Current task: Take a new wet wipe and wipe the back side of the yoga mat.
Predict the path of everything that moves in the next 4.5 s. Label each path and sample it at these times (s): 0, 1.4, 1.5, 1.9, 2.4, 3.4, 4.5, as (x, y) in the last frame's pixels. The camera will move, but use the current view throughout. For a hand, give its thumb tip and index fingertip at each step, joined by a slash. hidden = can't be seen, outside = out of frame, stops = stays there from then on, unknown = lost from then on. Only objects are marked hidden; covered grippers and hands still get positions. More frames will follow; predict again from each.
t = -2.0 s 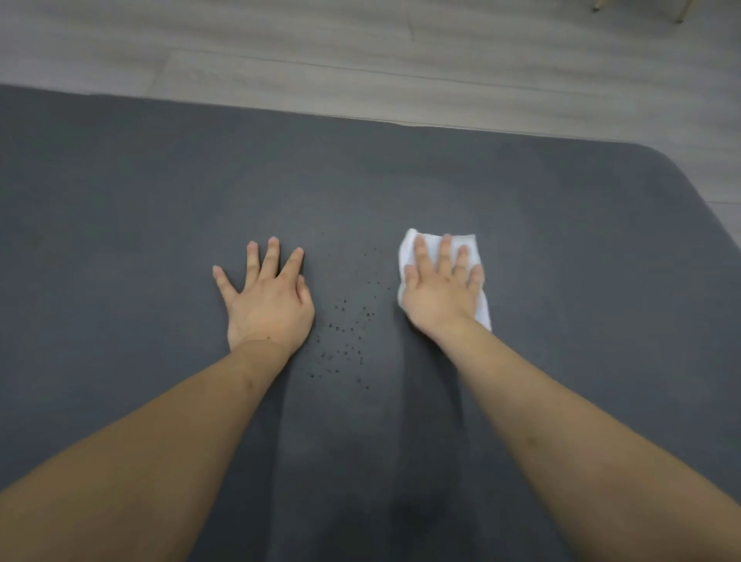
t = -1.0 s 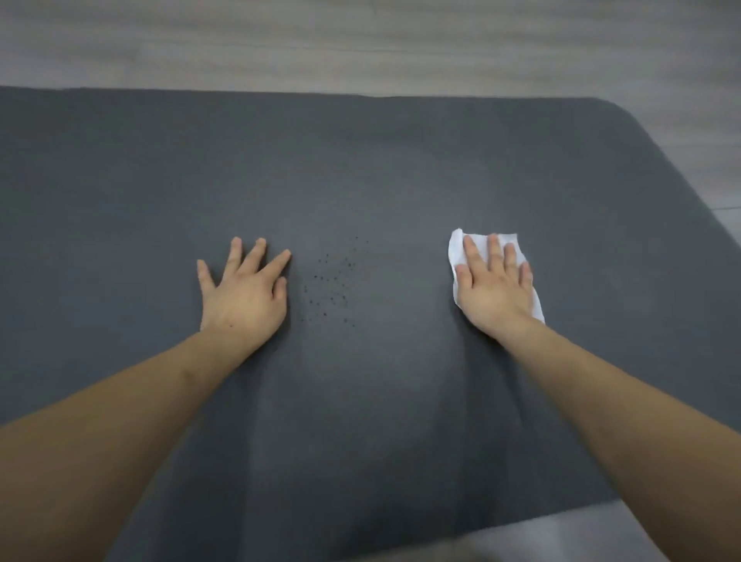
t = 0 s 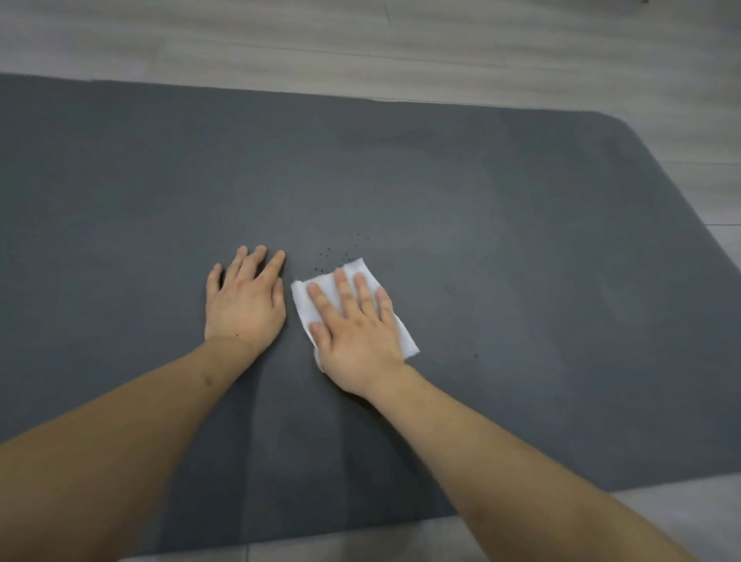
white wet wipe: (352, 313) (413, 373) (465, 359) (364, 378) (326, 384) (503, 478) (511, 293)
left hand: (275, 280)/(277, 253) (281, 305)/(276, 271) (283, 306)/(277, 272) (274, 305)/(277, 273) (249, 346)/(254, 312) (289, 379)/(295, 330) (401, 199)/(396, 187)
right hand: (316, 324)/(317, 286) (376, 378)/(386, 331) (424, 350)/(440, 312) (320, 395)/(324, 344) (278, 399)/(288, 346) (468, 499)/(456, 441) (480, 280)/(495, 252)

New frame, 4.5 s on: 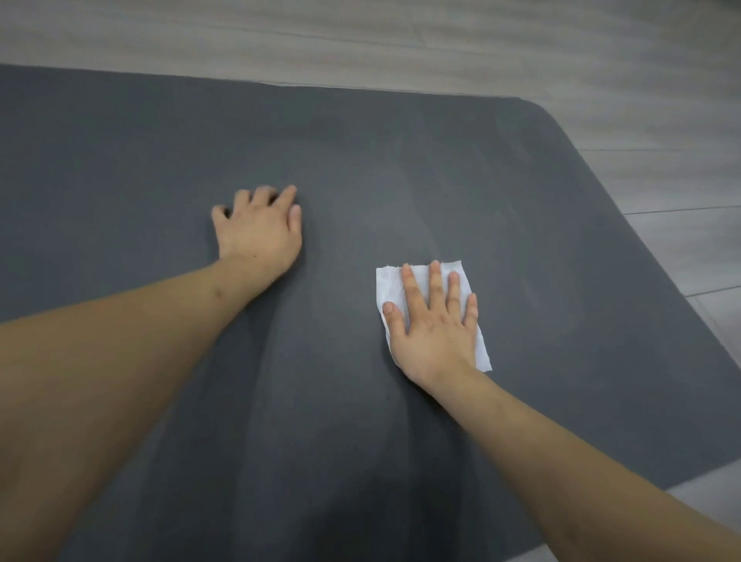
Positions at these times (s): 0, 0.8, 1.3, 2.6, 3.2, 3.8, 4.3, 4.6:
white wet wipe: (430, 315) (380, 116) (347, 151) (370, 511) (326, 282) (307, 147) (276, 105) (259, 146)
left hand: (294, 208)/(292, 193) (295, 207)/(287, 182) (294, 201)/(287, 179) (219, 409)/(227, 357) (197, 226)/(200, 212) (180, 170)/(175, 146) (177, 168)/(174, 148) (172, 176)/(175, 158)
right hand: (393, 303)/(411, 266) (352, 110)/(361, 93) (320, 157)/(314, 133) (320, 546)/(311, 473) (286, 285)/(293, 244) (276, 144)/(283, 122) (247, 104)/(246, 85) (229, 154)/(224, 128)

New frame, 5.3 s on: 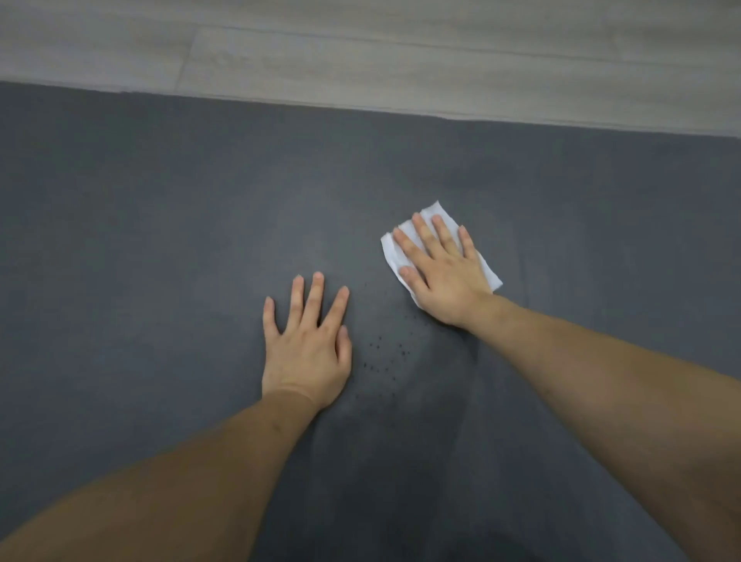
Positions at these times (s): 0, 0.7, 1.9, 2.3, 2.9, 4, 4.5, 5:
white wet wipe: (439, 258) (441, 437) (397, 352) (409, 251) (349, 146) (332, 133) stops
left hand: (340, 326)/(339, 287) (324, 369)/(331, 340) (276, 296)/(272, 263) (274, 218)/(270, 190) (272, 217)/(269, 188) (196, 132)/(187, 108) stops
right hand: (408, 263)/(401, 228) (407, 449)/(391, 401) (363, 350)/(360, 306) (378, 245)/(380, 211) (320, 141)/(327, 115) (310, 129)/(334, 109) (312, 135)/(334, 110) (309, 127)/(332, 106)

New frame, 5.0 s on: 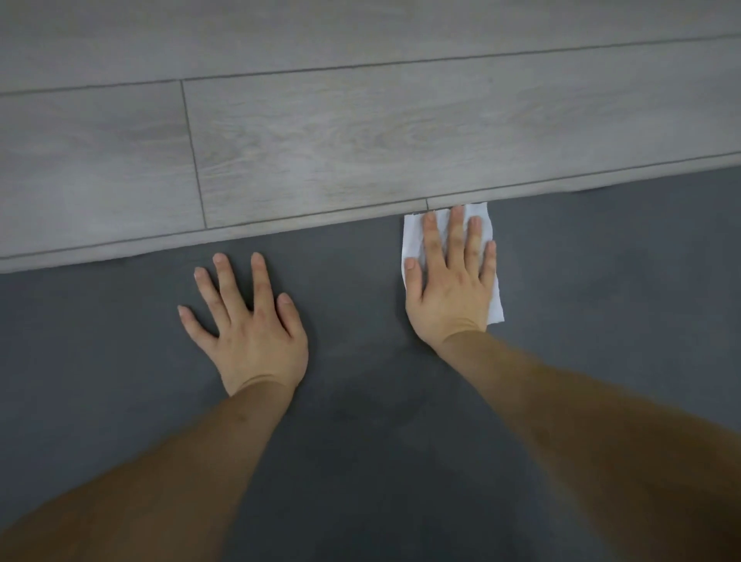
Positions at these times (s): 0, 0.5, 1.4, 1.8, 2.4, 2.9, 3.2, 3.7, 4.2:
white wet wipe: (450, 265) (448, 353) (518, 276) (302, 300) (316, 290) (347, 279) (334, 353) (322, 380) (309, 332)
left hand: (278, 299)/(248, 262) (272, 339)/(253, 294) (230, 375)/(209, 334) stops
right hand: (418, 258)/(439, 216) (413, 349)/(422, 300) (487, 260)/(504, 219) (256, 315)/(249, 265) (274, 297)/(274, 247) (296, 282)/(302, 231) (296, 365)/(278, 323) (285, 395)/(261, 356) (265, 341)/(257, 292)

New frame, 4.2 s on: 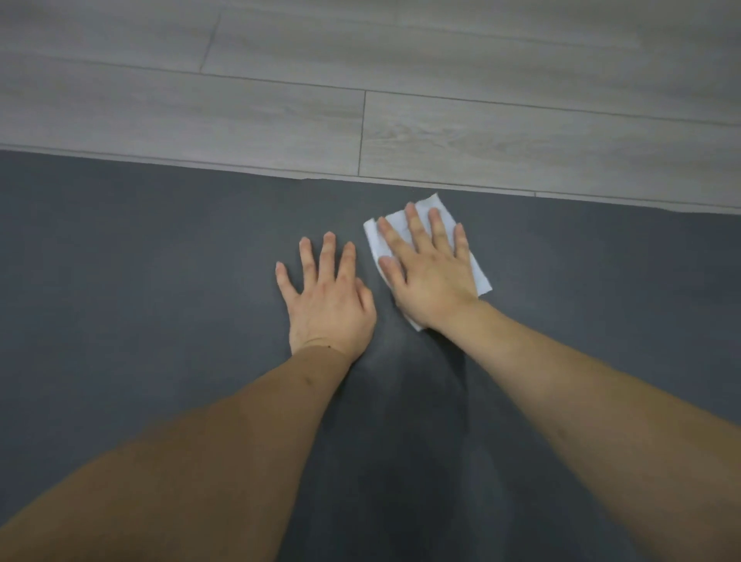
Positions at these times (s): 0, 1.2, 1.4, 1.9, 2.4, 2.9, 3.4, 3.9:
white wet wipe: (425, 258) (625, 273) (610, 357) (472, 316) (583, 342) (516, 341) (481, 344) (559, 347)
left hand: (356, 279)/(344, 243) (449, 310)/(423, 276) (445, 315)/(423, 276) (325, 345)/(313, 303) stops
right hand: (389, 254)/(390, 217) (596, 256)/(604, 228) (573, 336)/(586, 298) (435, 304)/(448, 265) (556, 316)/(574, 284) (479, 341)/(476, 297) (443, 337)/(451, 293) (525, 322)/(551, 293)

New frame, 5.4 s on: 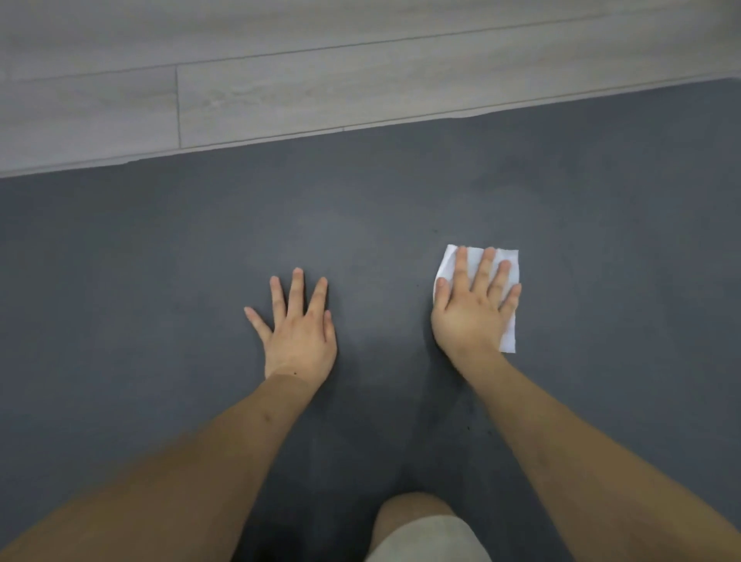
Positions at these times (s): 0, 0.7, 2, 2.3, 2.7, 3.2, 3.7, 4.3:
white wet wipe: (477, 298) (268, 320) (229, 348) (241, 350) (430, 315) (453, 347) (314, 360) (226, 407)
left hand: (324, 311)/(319, 278) (161, 370)/(157, 337) (161, 368)/(160, 336) (163, 368)/(157, 335) (301, 348)/(292, 311) (324, 370)/(326, 333) (163, 431)/(164, 389) (160, 429)/(163, 386)
right hand: (449, 280)/(469, 251) (229, 327)/(240, 285) (197, 379)/(182, 343) (208, 375)/(196, 338) (400, 317)/(403, 281) (422, 334)/(441, 299) (282, 352)/(294, 313) (188, 425)/(183, 382)

